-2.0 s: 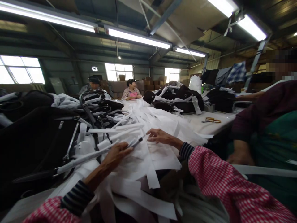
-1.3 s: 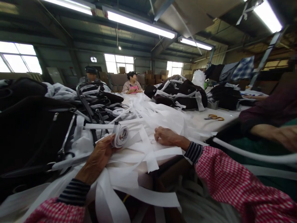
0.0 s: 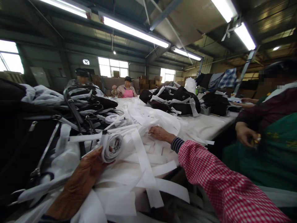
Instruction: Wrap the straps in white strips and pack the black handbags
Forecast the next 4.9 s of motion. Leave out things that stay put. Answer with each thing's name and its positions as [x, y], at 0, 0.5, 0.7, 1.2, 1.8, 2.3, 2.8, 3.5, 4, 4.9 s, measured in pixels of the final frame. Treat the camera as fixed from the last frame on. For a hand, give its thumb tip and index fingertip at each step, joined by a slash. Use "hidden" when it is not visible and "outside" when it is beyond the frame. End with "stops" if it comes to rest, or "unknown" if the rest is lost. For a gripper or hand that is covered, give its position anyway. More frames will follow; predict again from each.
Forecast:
coiled strap wrapped in white: [112, 147] [113, 147] [113, 148] [113, 148] [125, 141] [119, 137] [108, 138] [113, 151] [119, 157] [116, 159]
short white wrapping strip: hidden hidden hidden [156, 138] [159, 154] [131, 158] [109, 159] [139, 144] [131, 140] [120, 158]
left hand: [106, 149]/[110, 144] [107, 149]/[110, 145] [107, 148]/[111, 145] [108, 149]/[111, 146] [121, 140]/[123, 139] [113, 135]/[115, 137] [96, 134]/[101, 132] [112, 147]/[113, 150] [124, 153]/[124, 159] [120, 155]/[123, 154]
right hand: [152, 135]/[147, 135] [154, 140]/[150, 135] [154, 138]/[150, 135] [160, 140]/[156, 136] [155, 156]/[161, 156] [133, 171]/[134, 175] [111, 170]/[117, 173] [130, 143]/[133, 149] [126, 138]/[130, 144] [120, 154]/[119, 151]

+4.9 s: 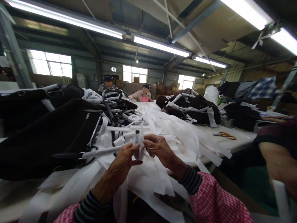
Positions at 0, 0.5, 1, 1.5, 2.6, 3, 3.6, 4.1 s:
coiled strap wrapped in white: [139, 146] [139, 151] [138, 153] [138, 154] [141, 153] stops
short white wrapping strip: [142, 146] [143, 154] [141, 155] [140, 156] [144, 152] [147, 148] [145, 154] [144, 155]
left hand: [141, 144]/[143, 145] [139, 147]/[143, 148] [139, 148]/[142, 149] [138, 149]/[143, 151] [145, 151]/[145, 153] [147, 153]/[146, 153] [145, 153]/[146, 154] [144, 153]/[145, 155]
right hand: [143, 142]/[140, 142] [142, 144]/[140, 144] [141, 147]/[138, 146] [142, 147]/[138, 147] [146, 150]/[145, 150] [148, 144]/[144, 142] [143, 146]/[144, 144] [138, 147]/[147, 146]

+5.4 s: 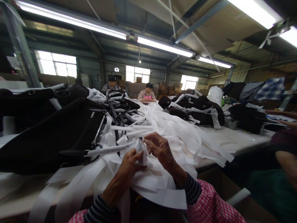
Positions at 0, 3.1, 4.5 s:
coiled strap wrapped in white: [142, 152] hidden [136, 136]
short white wrapping strip: hidden [181, 123] [156, 144]
right hand: [145, 142]/[145, 141] [179, 117]/[182, 118] [156, 148]/[153, 147]

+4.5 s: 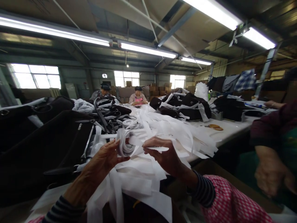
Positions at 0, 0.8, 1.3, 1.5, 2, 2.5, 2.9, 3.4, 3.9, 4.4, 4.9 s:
coiled strap wrapped in white: [126, 142] [140, 144] [145, 154] [145, 159] [144, 160] [143, 160] [144, 161] [144, 162] [144, 161] [146, 157] [146, 158]
short white wrapping strip: [145, 146] [151, 153] [149, 157] [146, 157] [144, 156] [143, 155] [143, 155] [145, 155] [144, 156] [144, 159] hidden
left hand: [123, 141]/[127, 137] [142, 149]/[142, 149] [146, 165]/[148, 166] [144, 159]/[145, 162] [143, 152]/[142, 156] [144, 151]/[140, 154] [145, 150]/[141, 155] [147, 153]/[143, 155] [145, 152]/[143, 157] [144, 148]/[143, 154] [145, 164]/[146, 160]
right hand: [145, 150]/[142, 150] [147, 156]/[143, 156] [150, 160]/[149, 162] [147, 157]/[148, 156] [146, 157]/[147, 157] [146, 156]/[148, 157] [146, 156]/[147, 157] [147, 157]/[145, 153] [146, 158]/[147, 157] [147, 161]/[149, 161] [146, 156]/[151, 160]

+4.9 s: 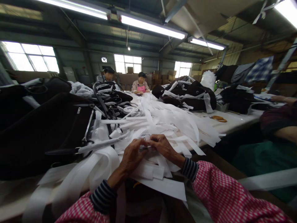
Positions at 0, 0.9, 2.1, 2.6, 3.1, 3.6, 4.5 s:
left hand: [146, 150]/[147, 146] [153, 155]/[152, 156] [142, 154]/[148, 156] [143, 152]/[148, 155] [145, 144]/[143, 149] [141, 146]/[143, 147] [142, 146]/[142, 146]
right hand: [147, 143]/[152, 146] [146, 136]/[151, 145] [152, 124]/[150, 124] [147, 136]/[145, 131] unknown

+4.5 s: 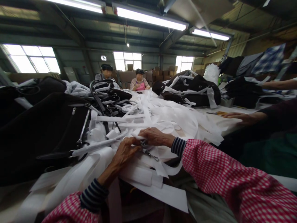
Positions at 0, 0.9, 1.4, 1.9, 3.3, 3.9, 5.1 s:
coiled strap wrapped in white: [143, 144] [146, 143] [148, 144] [146, 145] [149, 141] [147, 143] [147, 144]
left hand: [140, 147]/[141, 147] [140, 144]/[142, 145] [141, 147]/[143, 147] [141, 147]/[143, 147] [144, 140]/[145, 141] [143, 140]/[145, 140] [147, 140]/[147, 145]
right hand: [145, 141]/[142, 142] [142, 138]/[144, 132] [148, 137]/[152, 140] unknown

